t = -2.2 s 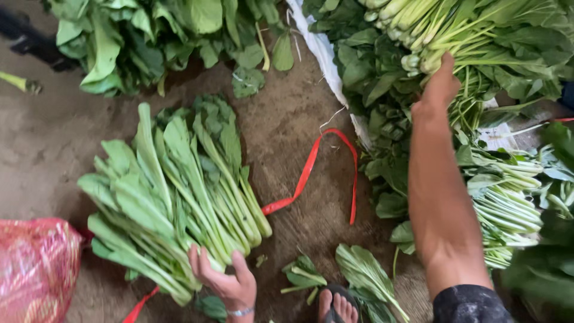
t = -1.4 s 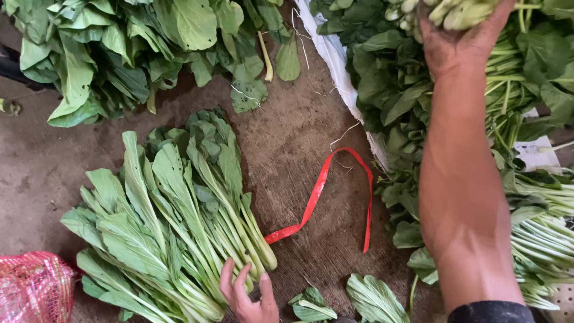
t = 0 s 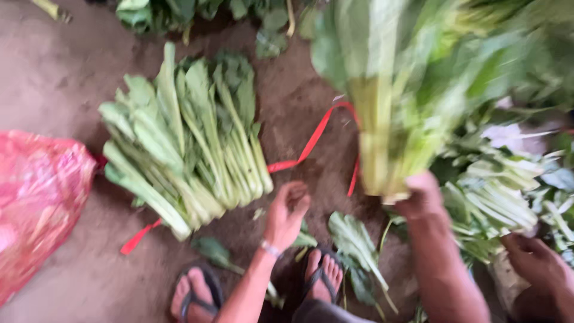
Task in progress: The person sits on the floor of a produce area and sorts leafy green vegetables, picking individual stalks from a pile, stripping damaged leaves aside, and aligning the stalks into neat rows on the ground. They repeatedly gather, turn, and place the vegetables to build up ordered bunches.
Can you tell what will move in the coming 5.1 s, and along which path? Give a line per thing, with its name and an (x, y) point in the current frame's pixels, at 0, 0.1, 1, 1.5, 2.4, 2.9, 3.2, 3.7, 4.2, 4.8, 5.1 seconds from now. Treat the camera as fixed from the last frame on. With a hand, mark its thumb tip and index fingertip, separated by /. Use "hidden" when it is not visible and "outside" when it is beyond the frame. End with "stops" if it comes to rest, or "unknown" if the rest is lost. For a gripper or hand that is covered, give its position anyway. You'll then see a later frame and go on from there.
bunch of leafy green stalks: (399, 94) (338, 119) (330, 141) (321, 142) (305, 151) (311, 159) (314, 163) (320, 158) (312, 164) (297, 152) (280, 146)
left hand: (307, 199)/(302, 187) (305, 201)/(299, 193) (319, 213)/(313, 207) (318, 202)/(324, 208) (309, 202)/(309, 207) (324, 215)/(323, 211) (328, 217)/(325, 214) (331, 217)/(320, 213) (328, 216)/(324, 213) (301, 197)/(300, 197) (293, 191)/(295, 193)
right hand: (411, 182)/(385, 152) (351, 185)/(336, 173) (336, 199)/(360, 171) (320, 230)/(326, 204) (347, 191)/(351, 189) (327, 222)/(327, 217) (336, 228)/(335, 222) (334, 221)/(336, 219) (330, 226)/(333, 218) (371, 261)/(386, 249) (350, 195)/(366, 178)

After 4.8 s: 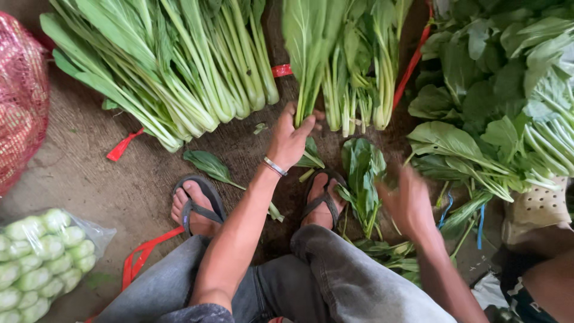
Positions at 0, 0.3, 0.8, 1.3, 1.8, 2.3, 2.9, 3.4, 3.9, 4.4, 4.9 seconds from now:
bunch of leafy green stalks: (314, 49) (291, 38) (304, 52) (303, 59) (298, 63) (283, 55) (285, 61) (286, 60) (293, 65) (294, 60) (291, 57)
left hand: (313, 113)/(312, 111) (304, 105)/(306, 107) (330, 122)/(330, 111) (316, 125)/(326, 106) (308, 123)/(328, 109) (293, 114)/(305, 108) (301, 122)/(318, 105) (302, 108)/(319, 103) (282, 107)/(317, 108) (301, 117)/(308, 115) (297, 119)/(307, 111)
right hand: (381, 186)/(399, 176) (373, 113)/(399, 93) (347, 151)/(378, 126) (315, 167)/(328, 147) (333, 185)/(335, 181) (337, 138)/(370, 112) (384, 123)/(394, 109) (365, 120)/(368, 102) (305, 152)/(312, 124) (306, 122)/(307, 110) (405, 118)/(409, 116)

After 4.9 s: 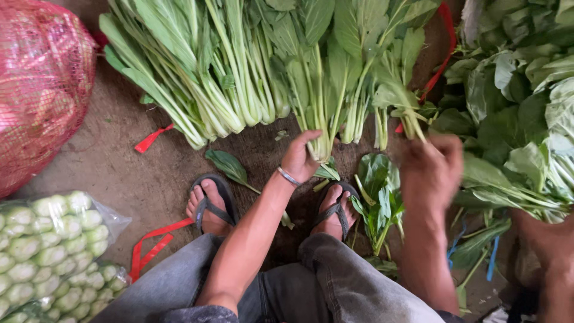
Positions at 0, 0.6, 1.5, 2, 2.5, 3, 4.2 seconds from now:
bunch of leafy green stalks: (318, 72) (327, 83) (333, 80) (331, 81) (327, 83) (330, 81) (308, 74)
left hand: (317, 130)/(328, 124) (318, 145)/(344, 118) (334, 142)/(340, 131) (342, 146)/(341, 132) (335, 143)/(340, 129) (323, 135)/(341, 131) (317, 129)/(322, 118)
right hand: (426, 139)/(430, 138) (375, 142)/(393, 123) (339, 159)/(349, 143) (344, 159)/(349, 152) (427, 222)/(455, 216) (335, 155)/(348, 143) (343, 132)/(361, 119)

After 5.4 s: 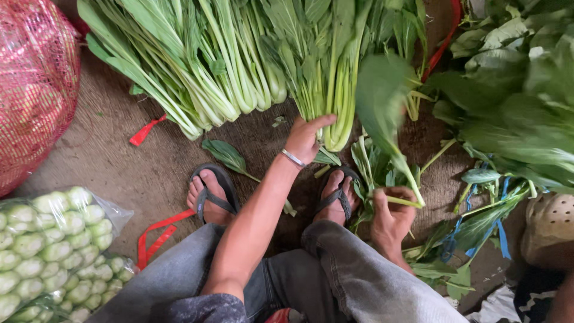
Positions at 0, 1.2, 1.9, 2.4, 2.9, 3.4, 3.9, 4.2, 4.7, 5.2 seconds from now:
bunch of leafy green stalks: (321, 67) (325, 55) (316, 62) (323, 49) (341, 43) (407, 174) (425, 128) (209, 14) (130, 50) (137, 53)
dark green leaf with stem: (384, 112) (414, 128) stops
left hand: (335, 134)/(337, 114) (303, 118)/(328, 113) (311, 112)/(331, 99) (311, 111)/(330, 110) (342, 142)/(337, 114) (343, 130)/(345, 111) (338, 126)/(335, 100) (275, 116)/(207, 77) (210, 96)/(186, 85) (179, 75)/(163, 59)
right hand: (374, 193)/(375, 191) (308, 160)/(310, 106) (390, 117)/(383, 108) (318, 140)/(330, 109) (322, 99)/(335, 67) (358, 134)/(372, 109) (332, 121)/(340, 98) (247, 117)/(246, 82) (187, 94)/(187, 42) (202, 106)/(200, 62)

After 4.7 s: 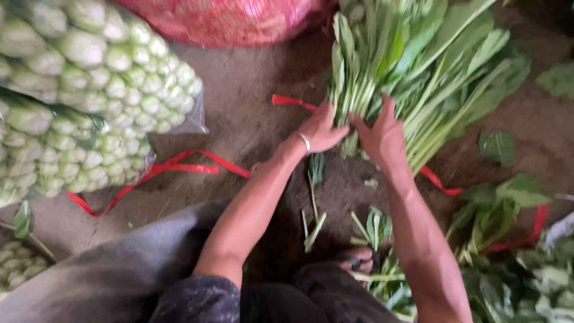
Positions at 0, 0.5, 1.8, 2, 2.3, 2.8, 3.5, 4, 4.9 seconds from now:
bunch of leafy green stalks: (370, 67) (372, 73) (368, 66) (370, 64) (369, 59) (356, 53) stops
left hand: (347, 125)/(335, 103) (349, 97)/(340, 77) (374, 70)/(347, 39) (374, 69)/(341, 41) (371, 75)/(341, 40) (327, 56)/(314, 44) (390, 153)/(386, 119) (392, 170)/(395, 155) (411, 179)/(413, 170)
right hand: (351, 113)/(383, 91) (351, 129)/(376, 107) (314, 174)/(305, 166) (305, 166)/(297, 160) (302, 156)/(297, 146) (404, 183)/(407, 176) outside outside outside

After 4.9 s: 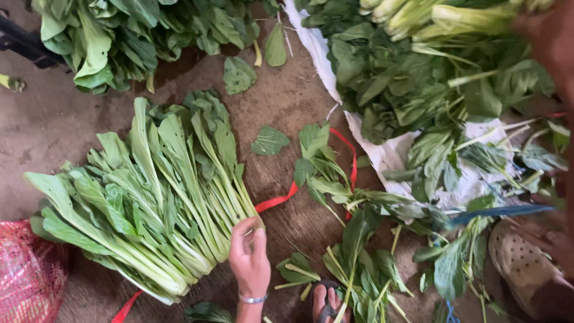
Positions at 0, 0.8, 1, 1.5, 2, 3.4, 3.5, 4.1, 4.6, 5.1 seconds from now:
bunch of leafy green stalks: (480, 20) (321, 220) (321, 182) (309, 174) (312, 185) (303, 189) (304, 190) (300, 194) stops
left hand: (260, 231)/(255, 221) (301, 198)/(339, 187) (327, 184)/(341, 178) (306, 224)/(298, 216) (307, 231)/(297, 223) (301, 229)/(299, 228) (304, 230)/(301, 227) (301, 238)/(311, 235) (310, 236)/(309, 232) (312, 235)/(309, 230)
right hand: (506, 25)/(520, 18) (362, 272)/(366, 285) (358, 266)/(359, 272) (349, 246)/(357, 237) (349, 235)/(356, 224) (336, 236)/(338, 224) (338, 238)/(336, 227) (329, 243)/(318, 235) (316, 250)/(319, 233) (322, 242)/(320, 240)

